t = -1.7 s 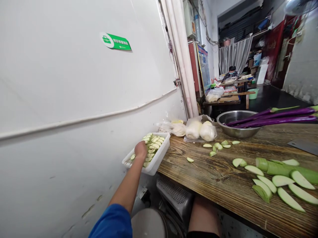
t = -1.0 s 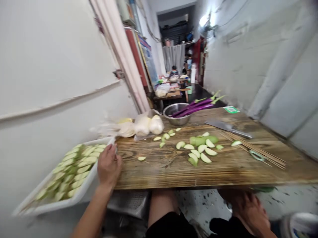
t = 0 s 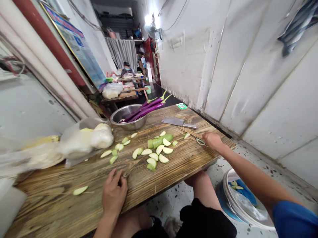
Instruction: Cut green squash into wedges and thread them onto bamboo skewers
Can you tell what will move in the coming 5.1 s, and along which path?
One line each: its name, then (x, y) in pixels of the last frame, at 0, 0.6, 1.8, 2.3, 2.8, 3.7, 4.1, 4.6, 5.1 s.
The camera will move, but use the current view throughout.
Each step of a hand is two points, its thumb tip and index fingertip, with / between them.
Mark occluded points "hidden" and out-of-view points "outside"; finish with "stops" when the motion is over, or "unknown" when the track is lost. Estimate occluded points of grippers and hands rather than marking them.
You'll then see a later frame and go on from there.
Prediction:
bamboo skewer: hidden (193, 124) (190, 138) (190, 138) (190, 139) (141, 182) stops
green squash wedge: (136, 153) (136, 153) (136, 153) (136, 153) (135, 153) (122, 163) stops
left hand: (123, 178)/(124, 171) (123, 177)/(124, 170) (148, 170)/(148, 159) (112, 164)/(113, 162) (139, 155)/(136, 153) (120, 161)/(124, 158) (121, 161)/(124, 160) stops
right hand: (203, 138)/(206, 141) (201, 139)/(200, 139) (194, 152)/(192, 152) (194, 152)/(192, 153) (193, 152)/(192, 154) (151, 195)/(144, 188) (144, 187)/(141, 182) (140, 184)/(137, 181) (140, 184)/(137, 180)

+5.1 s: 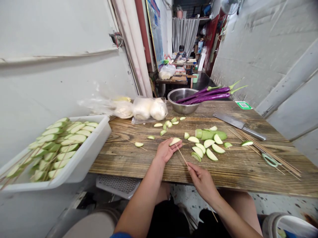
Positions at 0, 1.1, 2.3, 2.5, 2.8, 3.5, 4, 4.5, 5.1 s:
right hand: (188, 168)/(183, 162) (188, 168)/(184, 162) (188, 167)/(183, 161) (187, 166)/(182, 161) (186, 165)/(180, 160) (185, 163)/(179, 159) stops

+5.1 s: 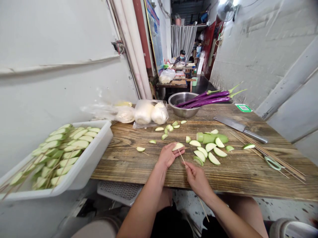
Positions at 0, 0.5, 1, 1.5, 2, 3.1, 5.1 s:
bamboo skewer: (189, 172) (188, 171) (188, 171) (187, 171) (191, 170) (230, 188) (266, 233)
green squash wedge: (178, 146) (177, 146) (177, 145) (177, 146) (181, 151) (239, 199) hidden
left hand: (176, 144)/(178, 143) (176, 144)/(177, 143) (175, 144)/(177, 144) (175, 142)/(177, 143) (180, 147)/(182, 146) (250, 210)/(236, 194) (226, 204)/(224, 198)
right hand: (186, 166)/(180, 162) (185, 165)/(179, 161) (184, 165)/(180, 160) (183, 161)/(178, 157) (190, 165)/(184, 163) (241, 212)/(237, 204) outside

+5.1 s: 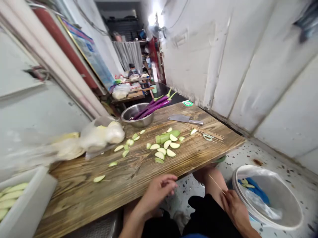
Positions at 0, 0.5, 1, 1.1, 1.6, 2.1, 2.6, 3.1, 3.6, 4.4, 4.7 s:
bamboo skewer: (219, 186) (218, 186) (212, 194) (203, 191) (147, 166) (147, 172) stops
green squash wedge: (175, 145) (177, 146) (169, 133) (161, 134) (134, 153) (134, 155) (136, 156) stops
left hand: (175, 183)/(177, 179) (179, 150)/(180, 145) (165, 133)/(167, 129) (156, 135)/(159, 131) (130, 150)/(134, 149) (129, 151)/(131, 150) (132, 153)/(136, 149) stops
right hand: (224, 196)/(222, 193) (221, 197)/(220, 194) (212, 198)/(208, 194) (201, 194)/(196, 188) (146, 167)/(143, 165) (142, 170)/(140, 168) stops

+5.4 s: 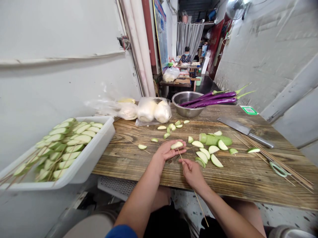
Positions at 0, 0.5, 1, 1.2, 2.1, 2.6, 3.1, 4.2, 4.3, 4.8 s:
bamboo skewer: (190, 180) (188, 176) (187, 175) (187, 175) (187, 176) (186, 175) (184, 170) (192, 165) (212, 175) (247, 211)
green squash wedge: (177, 145) (177, 143) (179, 143) (179, 144) (179, 144) (179, 145) (179, 144) (189, 151) (209, 160) (244, 192)
thin green squash slice: (200, 162) (200, 162) (200, 162) (200, 162) (200, 162) (200, 162) (200, 162) (200, 162) (200, 161) (196, 154)
left hand: (178, 142)/(182, 141) (175, 138)/(179, 140) (178, 140)/(179, 141) (178, 141)/(180, 142) (179, 141)/(181, 142) (179, 142)/(181, 143) (178, 141)/(181, 142) (184, 144)/(186, 141) (192, 153)/(192, 146) (198, 156)/(196, 153)
right hand: (182, 161)/(177, 161) (183, 159)/(176, 159) (182, 159)/(176, 159) (182, 159)/(176, 159) (182, 158)/(176, 159) (181, 155)/(176, 158) (180, 151)/(175, 155) (193, 158)/(186, 160) (211, 167)/(204, 168) (247, 203)/(238, 205)

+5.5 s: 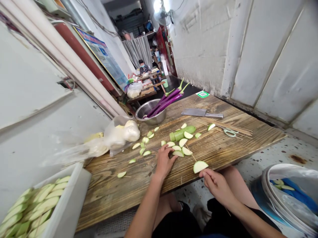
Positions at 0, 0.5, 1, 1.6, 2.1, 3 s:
bamboo skewer: (207, 179) (201, 179) (168, 176) stops
green squash wedge: (200, 167) (195, 168) (162, 169) stops
green squash wedge: (178, 153) (172, 148) (148, 150) (151, 150) stops
left hand: (177, 156)/(175, 151) (169, 150)/(171, 148) (145, 149)/(149, 148) (146, 149)/(151, 148) (147, 149)/(150, 148) (148, 149)/(150, 149)
right hand: (202, 173)/(201, 179) (197, 176)/(196, 180) (165, 173)/(166, 180) stops

